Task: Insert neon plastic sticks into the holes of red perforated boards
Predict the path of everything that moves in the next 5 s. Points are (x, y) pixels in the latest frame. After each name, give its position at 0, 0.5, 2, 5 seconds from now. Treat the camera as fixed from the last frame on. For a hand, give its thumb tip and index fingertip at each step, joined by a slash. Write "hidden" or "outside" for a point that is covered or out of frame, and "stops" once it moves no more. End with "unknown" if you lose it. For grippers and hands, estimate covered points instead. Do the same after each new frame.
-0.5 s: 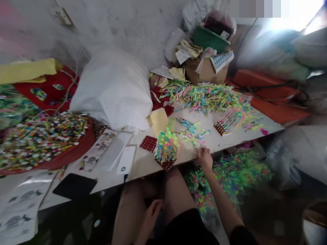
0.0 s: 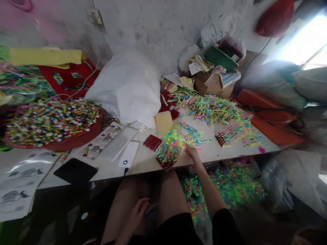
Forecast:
pale green neon stick: (188, 144) (187, 140) (181, 163) hidden
left hand: (148, 201)/(149, 200) (145, 203)/(146, 203) (130, 201)/(134, 199) (132, 220)/(139, 217)
right hand: (187, 144)/(186, 150) (188, 135)/(188, 139) (174, 165)/(174, 168) (204, 140)/(205, 140)

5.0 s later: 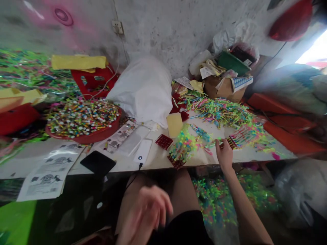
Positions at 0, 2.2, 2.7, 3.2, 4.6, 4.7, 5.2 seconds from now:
pink neon stick: (207, 151) hidden (208, 151) (205, 154) (187, 161) (186, 160) (184, 158)

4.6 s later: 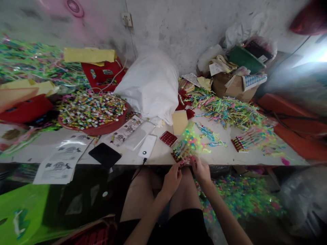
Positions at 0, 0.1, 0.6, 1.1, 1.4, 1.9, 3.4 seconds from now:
light green neon stick: hidden hidden hidden (206, 151) (205, 150) (223, 162) (193, 156)
right hand: (191, 159)/(190, 157) (191, 157)/(189, 157) (189, 156)/(188, 157) (201, 156)/(200, 154) (205, 154)/(205, 151) (219, 160)/(218, 159) (195, 160)/(186, 153)

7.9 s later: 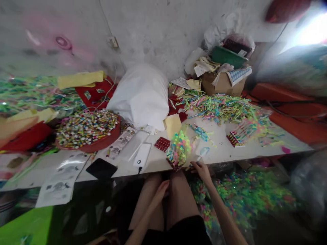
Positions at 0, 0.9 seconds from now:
blue neon stick: (201, 154) (187, 168)
right hand: (191, 160)/(191, 163) (179, 170)/(177, 169)

